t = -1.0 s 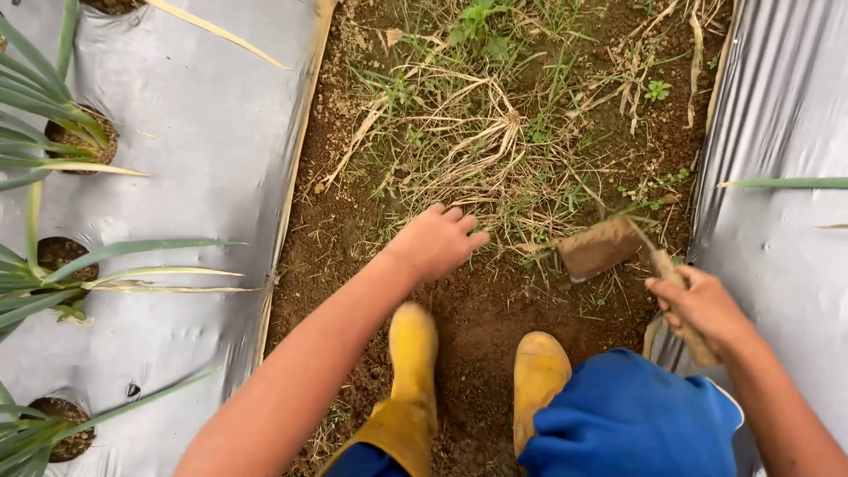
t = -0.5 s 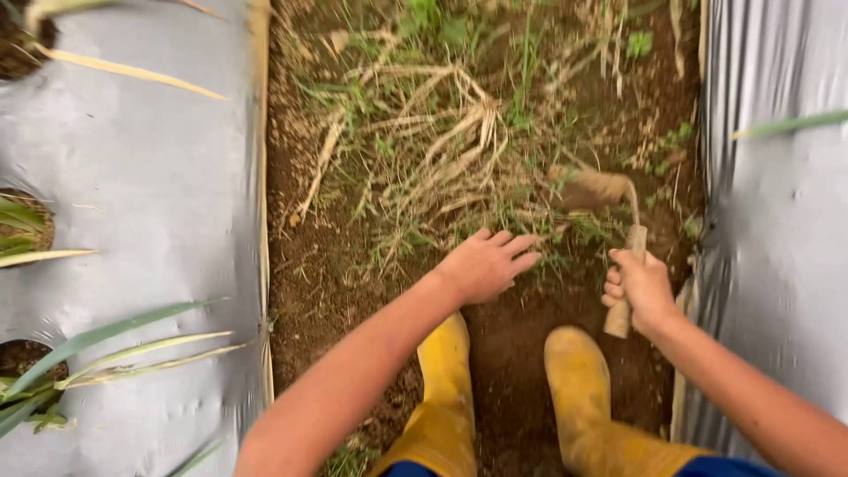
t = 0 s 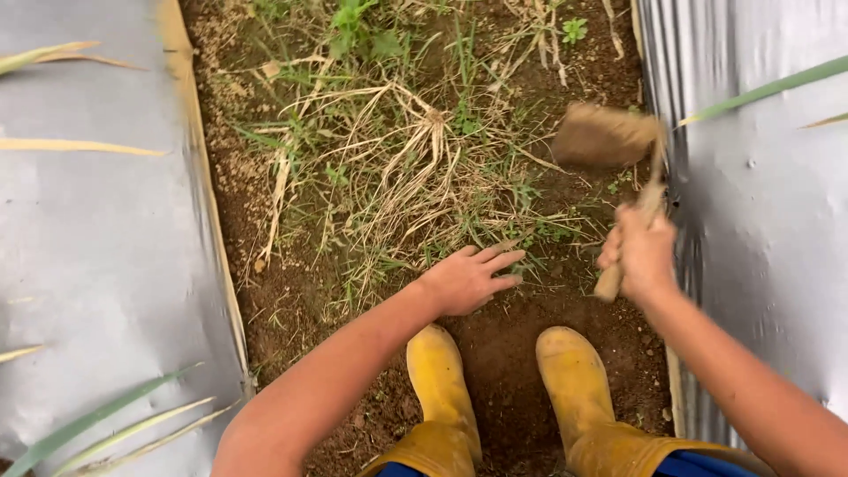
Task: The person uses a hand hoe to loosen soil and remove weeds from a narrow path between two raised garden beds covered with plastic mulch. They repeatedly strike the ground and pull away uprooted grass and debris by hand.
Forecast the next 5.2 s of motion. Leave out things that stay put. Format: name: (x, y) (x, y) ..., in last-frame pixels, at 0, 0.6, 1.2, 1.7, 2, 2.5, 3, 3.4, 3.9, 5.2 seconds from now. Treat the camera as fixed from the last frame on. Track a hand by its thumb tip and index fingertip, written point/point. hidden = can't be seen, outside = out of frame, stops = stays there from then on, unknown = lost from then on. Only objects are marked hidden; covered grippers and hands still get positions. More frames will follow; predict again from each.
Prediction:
hand hoe with wooden handle: (655, 183) (609, 235) (607, 252) (599, 250) (617, 234) (617, 270) (617, 266) (668, 202) (622, 214) (613, 283)
tuft of green grass weeds: (534, 238) (544, 245) (553, 256) (542, 270) (530, 279) (532, 280) (539, 275) (527, 270) (506, 282) (545, 282)
left hand: (491, 297)/(521, 279) (508, 274)/(535, 268) (528, 279)/(556, 260) (514, 288)/(530, 279) (499, 297)/(520, 291) (503, 287)/(526, 286) (508, 292)/(533, 277) (495, 275)/(521, 280) (487, 280)/(505, 286) (513, 297)/(538, 289)
right hand: (623, 210)/(620, 215) (590, 272)/(589, 278) (587, 287)/(587, 291) (579, 288)/(580, 290) (587, 271)/(581, 275) (593, 307)/(589, 314) (592, 303)/(590, 305) (627, 228)/(636, 231) (588, 248)/(594, 250) (587, 322)/(589, 324)

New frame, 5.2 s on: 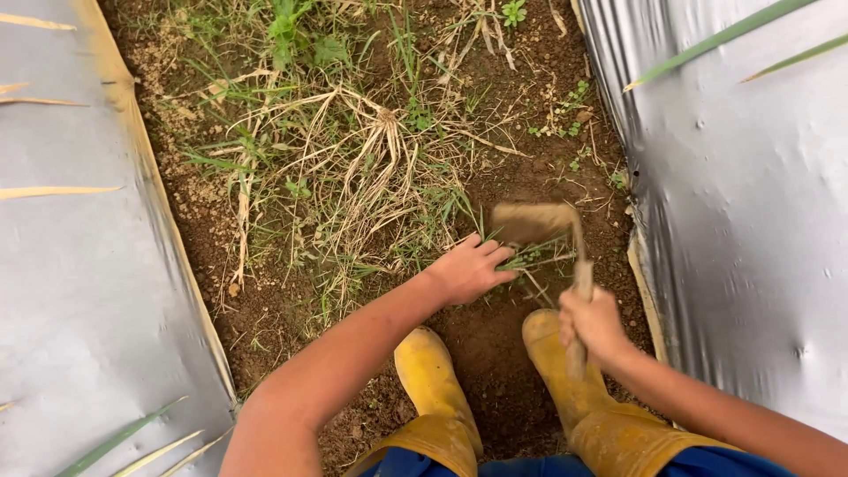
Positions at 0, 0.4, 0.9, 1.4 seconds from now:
hand hoe with wooden handle: (583, 258) (595, 247) (589, 239) (601, 217)
tuft of green grass weeds: (517, 266) (506, 279) (504, 284) (486, 302)
left hand: (489, 286)/(513, 274) (477, 283)/(502, 287) (483, 287)/(497, 291) (484, 303)/(472, 302)
right hand: (563, 300)/(565, 302) (571, 293)/(569, 294) (566, 280)/(566, 285) (570, 255)/(570, 254)

